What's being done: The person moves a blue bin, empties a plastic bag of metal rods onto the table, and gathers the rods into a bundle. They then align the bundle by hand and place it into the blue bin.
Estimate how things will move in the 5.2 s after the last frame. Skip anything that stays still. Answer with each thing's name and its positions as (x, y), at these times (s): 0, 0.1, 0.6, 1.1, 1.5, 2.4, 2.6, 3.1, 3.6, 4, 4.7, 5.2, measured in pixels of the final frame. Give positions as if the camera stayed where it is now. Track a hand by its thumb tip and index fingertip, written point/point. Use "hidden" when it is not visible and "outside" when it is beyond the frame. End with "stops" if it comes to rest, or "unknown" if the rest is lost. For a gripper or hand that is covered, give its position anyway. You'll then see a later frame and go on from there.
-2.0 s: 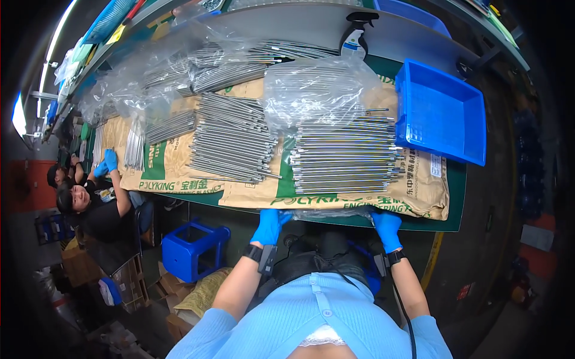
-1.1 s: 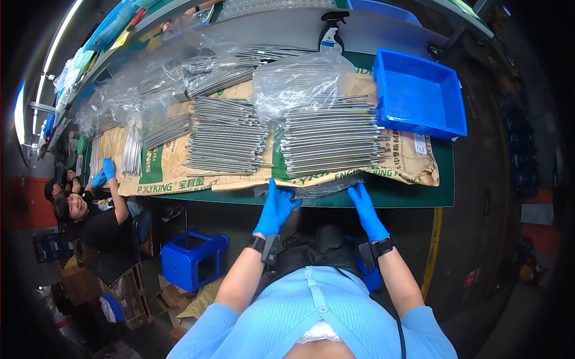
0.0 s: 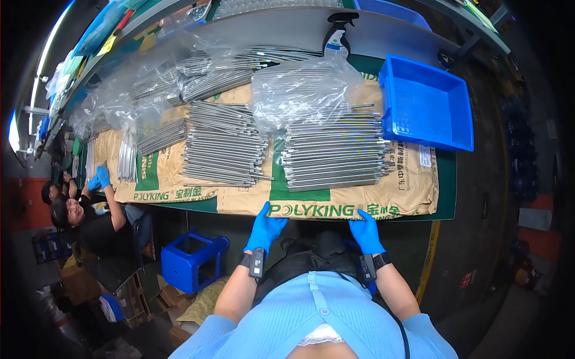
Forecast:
large clear plastic bag: (302, 92) (302, 92) (302, 92) (302, 92) (302, 92) (292, 73) (295, 61) (296, 68) (299, 77) (300, 78) (294, 78) (297, 84)
left hand: (268, 200)/(276, 198) (267, 199)/(276, 195) (270, 201)/(283, 206) (254, 217)/(265, 223) (183, 192)/(197, 188) (236, 71)/(243, 66) (227, 55)/(238, 54) (257, 95)/(261, 90) (286, 126)/(286, 112) (286, 126)/(284, 121) (260, 120)/(255, 122) (272, 100)/(272, 105)
right hand: (360, 208)/(358, 202) (358, 205)/(356, 200) (365, 205)/(357, 201) (361, 231)/(351, 239) (376, 187)/(365, 192) (322, 58)/(324, 39) (338, 48)/(343, 32) (343, 122)/(348, 106) (352, 134)/(352, 124) (352, 129)/(352, 125) (294, 124)/(294, 103) (289, 113)/(294, 112)

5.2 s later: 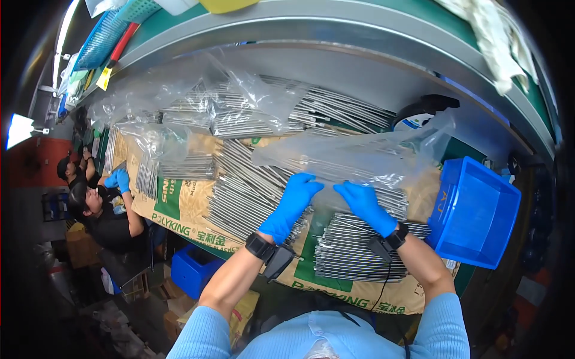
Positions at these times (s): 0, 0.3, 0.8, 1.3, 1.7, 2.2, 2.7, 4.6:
large clear plastic bag: (355, 162) (370, 149) (363, 161) (364, 166) (348, 127) (358, 129) (342, 139) (342, 139)
left hand: (322, 183)/(321, 188) (375, 142)/(379, 142) (319, 186)/(317, 178) (340, 188)/(335, 176) (306, 124)/(289, 127) (354, 164)/(337, 126) (310, 206)/(307, 187) (282, 232)/(286, 227)
right hand: (337, 194)/(342, 189) (385, 157)/(388, 161) (373, 199)/(383, 192) (387, 183)/(390, 189) (378, 116)/(390, 134) (393, 127)/(398, 118) (435, 258)/(434, 246) (370, 296)/(371, 294)

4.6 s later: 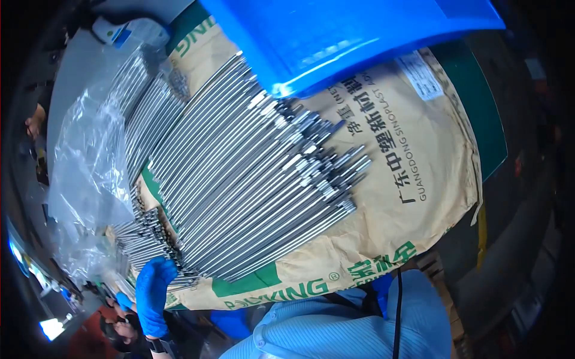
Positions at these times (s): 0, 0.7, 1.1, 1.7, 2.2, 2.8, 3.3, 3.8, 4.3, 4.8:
left hand: (150, 270)/(161, 258) (196, 280)/(181, 262) (206, 261)/(183, 245) (239, 245)/(189, 251) (279, 276)/(253, 273) (242, 301)/(239, 276) unknown
right hand: (396, 215)/(397, 211) (497, 172)/(491, 163) (350, 252)/(338, 222) (336, 172)/(341, 128) (369, 305)/(359, 301) (380, 291)/(368, 281) unknown

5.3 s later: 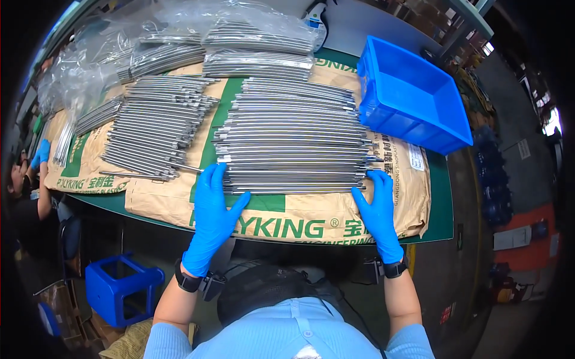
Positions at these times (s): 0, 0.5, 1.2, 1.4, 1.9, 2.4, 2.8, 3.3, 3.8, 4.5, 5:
bundle of metal rods: (296, 183) (296, 192) (279, 193) (279, 199) (291, 187) (355, 134) (414, 166) (400, 177) (408, 183) stops
left hand: (246, 194)/(223, 163) (246, 205)/(228, 178) (246, 209)/(238, 176) (245, 217)/(243, 186) (244, 188)/(243, 184) (300, 163)/(292, 104) (439, 169)/(436, 124) (439, 195)/(442, 175) (436, 177)/(437, 159) (434, 179)/(432, 148) (427, 178)/(421, 144)
right hand: (356, 190)/(372, 172) (350, 201)/(365, 188) (323, 205)/(314, 180) (325, 206)/(315, 181) (328, 198)/(321, 173) (360, 173)/(366, 162) (378, 185)/(380, 175) (366, 202)/(366, 184) (442, 165)/(453, 151) (435, 156)/(450, 135) (435, 150)/(450, 125)

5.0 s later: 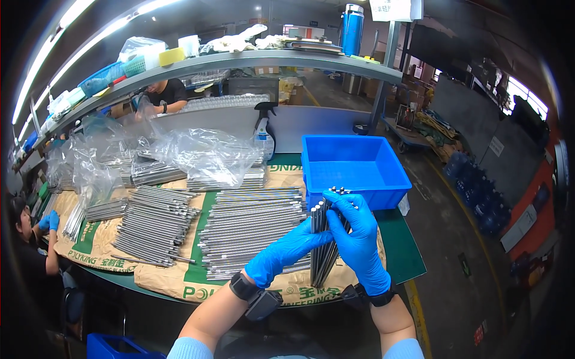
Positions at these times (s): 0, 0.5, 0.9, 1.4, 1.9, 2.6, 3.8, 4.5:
bundle of metal rods: (325, 240) (324, 238) (329, 237) (323, 234) (320, 236) (306, 240) (312, 239) (320, 239)
single metal rod: hidden hidden hidden hidden (348, 244) (348, 244) (344, 244) (363, 224)
left hand: (335, 235)/(335, 212) (331, 234)/(334, 211) (336, 234)/(341, 210) (332, 235)/(337, 201) (339, 223)/(342, 218) (324, 225)/(325, 214) (329, 233)/(329, 221) (342, 234)/(347, 220)
right hand: (329, 214)/(328, 194) (323, 221)/(329, 201) (342, 221)/(349, 211) (338, 237)/(338, 235) (400, 214)/(391, 222) (390, 241)/(376, 247) (340, 248)/(351, 232) (347, 243)/(350, 225)

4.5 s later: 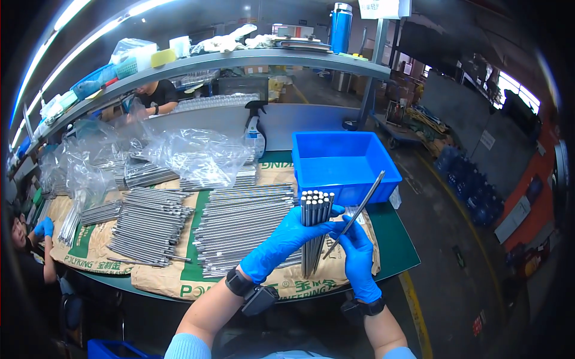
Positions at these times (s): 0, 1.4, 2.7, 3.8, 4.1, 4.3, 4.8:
bundle of metal rods: (314, 232) (313, 242) (272, 278) (273, 284) stops
left hand: (335, 226)/(339, 212) (332, 255)/(334, 242) (281, 272)/(286, 270) (276, 285)/(281, 284) (274, 290)/(279, 285) (274, 291)/(281, 285) (278, 294)/(280, 287)
right hand: (340, 236)/(343, 219) (297, 276)/(295, 266) (283, 316)/(275, 315) (292, 317)/(280, 316) (296, 319)/(284, 315) (299, 321)/(289, 317) (299, 322)/(289, 318)

